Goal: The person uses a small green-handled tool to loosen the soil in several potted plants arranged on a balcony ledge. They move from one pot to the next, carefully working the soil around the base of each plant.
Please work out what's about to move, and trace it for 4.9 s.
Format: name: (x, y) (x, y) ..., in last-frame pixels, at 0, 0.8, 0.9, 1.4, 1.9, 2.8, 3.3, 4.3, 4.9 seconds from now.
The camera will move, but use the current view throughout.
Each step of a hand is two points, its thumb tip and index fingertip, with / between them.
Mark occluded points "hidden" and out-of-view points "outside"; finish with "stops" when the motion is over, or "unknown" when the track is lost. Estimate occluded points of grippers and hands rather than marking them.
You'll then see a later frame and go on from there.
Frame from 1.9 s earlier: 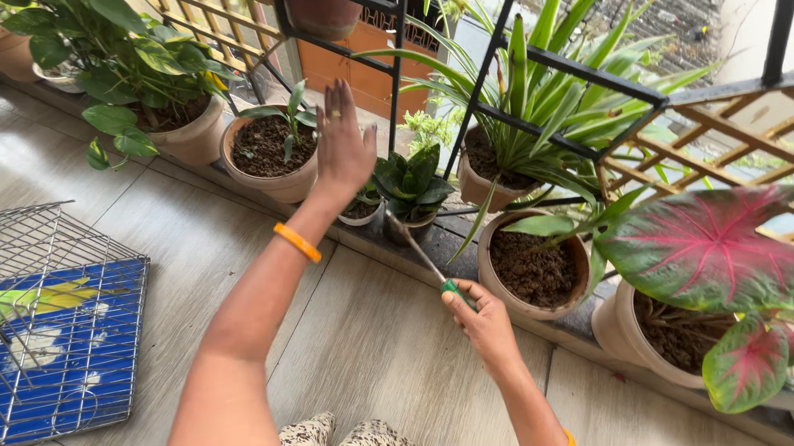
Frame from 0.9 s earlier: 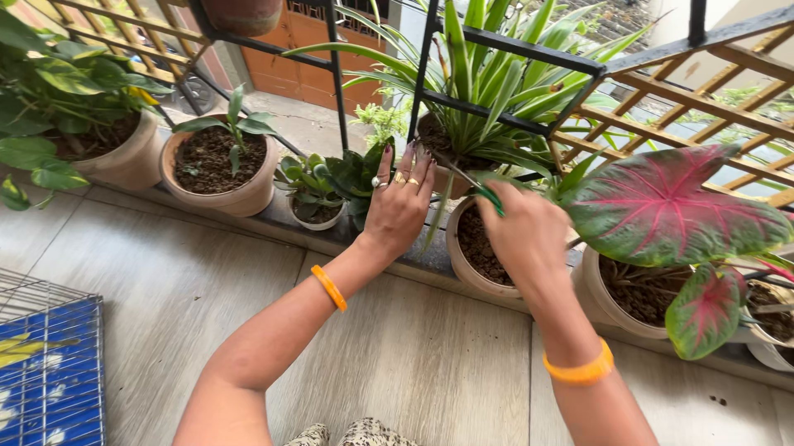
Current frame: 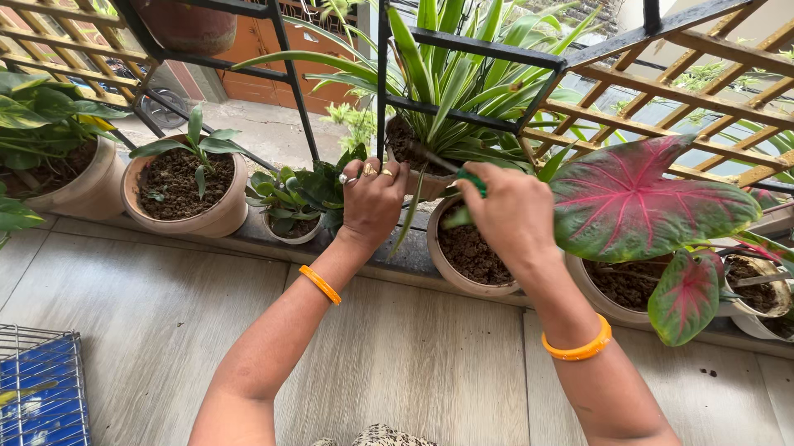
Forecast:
green-handled metal digging tool: (455, 171) (439, 160) (452, 155) (445, 135) (448, 130) (456, 155) (491, 173) (520, 203) (505, 190)
right hand: (458, 181)/(469, 164) (439, 169)/(451, 154) (451, 167)/(462, 151) (445, 144)/(455, 132) (446, 147)/(456, 131) (457, 168)/(465, 147) (492, 187)/(501, 165) (527, 216)/(532, 191) (510, 206)/(518, 184)

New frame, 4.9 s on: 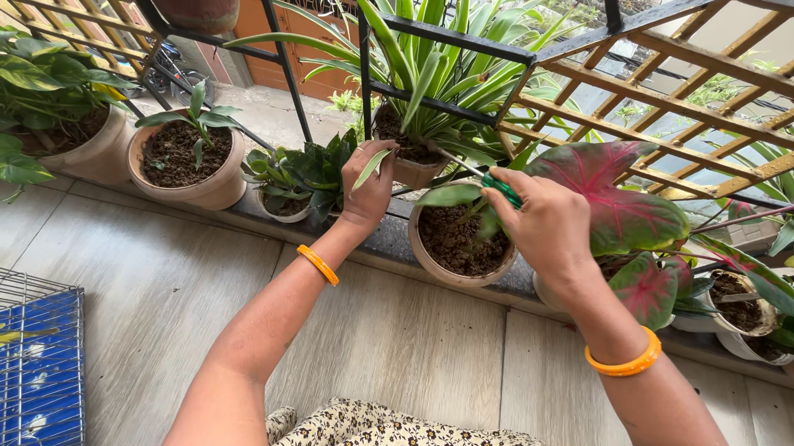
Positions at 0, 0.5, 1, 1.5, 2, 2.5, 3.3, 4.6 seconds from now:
green-handled metal digging tool: (483, 176) (461, 181) (461, 183) (460, 183) (458, 182) (461, 184) (462, 185) (465, 172)
left hand: (392, 151)/(395, 144) (385, 136)/(386, 130) (396, 129)/(393, 114) (404, 134)/(405, 88) (414, 131)/(418, 95) (420, 157)/(427, 124) (403, 81)/(407, 85) (380, 190)/(393, 149)
right hand: (486, 192)/(495, 171) (465, 195)/(470, 177) (465, 196)/(470, 177) (463, 196)/(468, 177) (461, 195)/(467, 175) (465, 199)/(470, 179) (464, 199)/(469, 178) (465, 183)/(470, 163)

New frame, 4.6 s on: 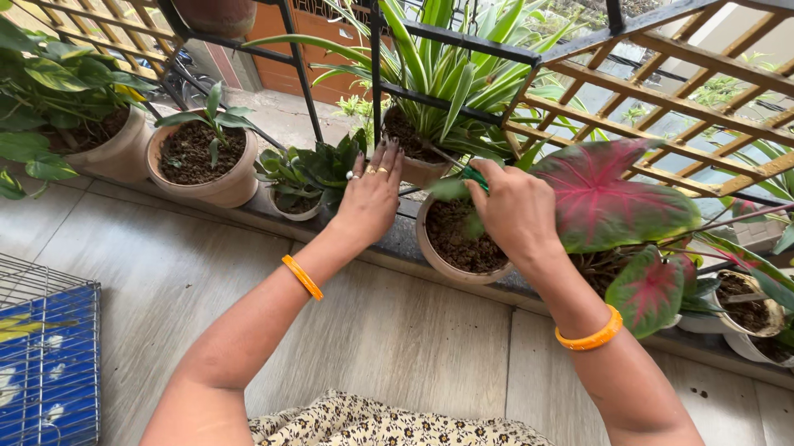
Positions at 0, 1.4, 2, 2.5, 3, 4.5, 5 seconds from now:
green-handled metal digging tool: (468, 171) (463, 166) (488, 161) (496, 165) (472, 168) (420, 146) (422, 140)
right hand: (467, 181)/(473, 162) (466, 176)/(475, 157) (489, 170)/(497, 152) (497, 173)/(508, 157) (473, 176)/(483, 159) (421, 160)/(429, 148) (422, 156)/(433, 145)

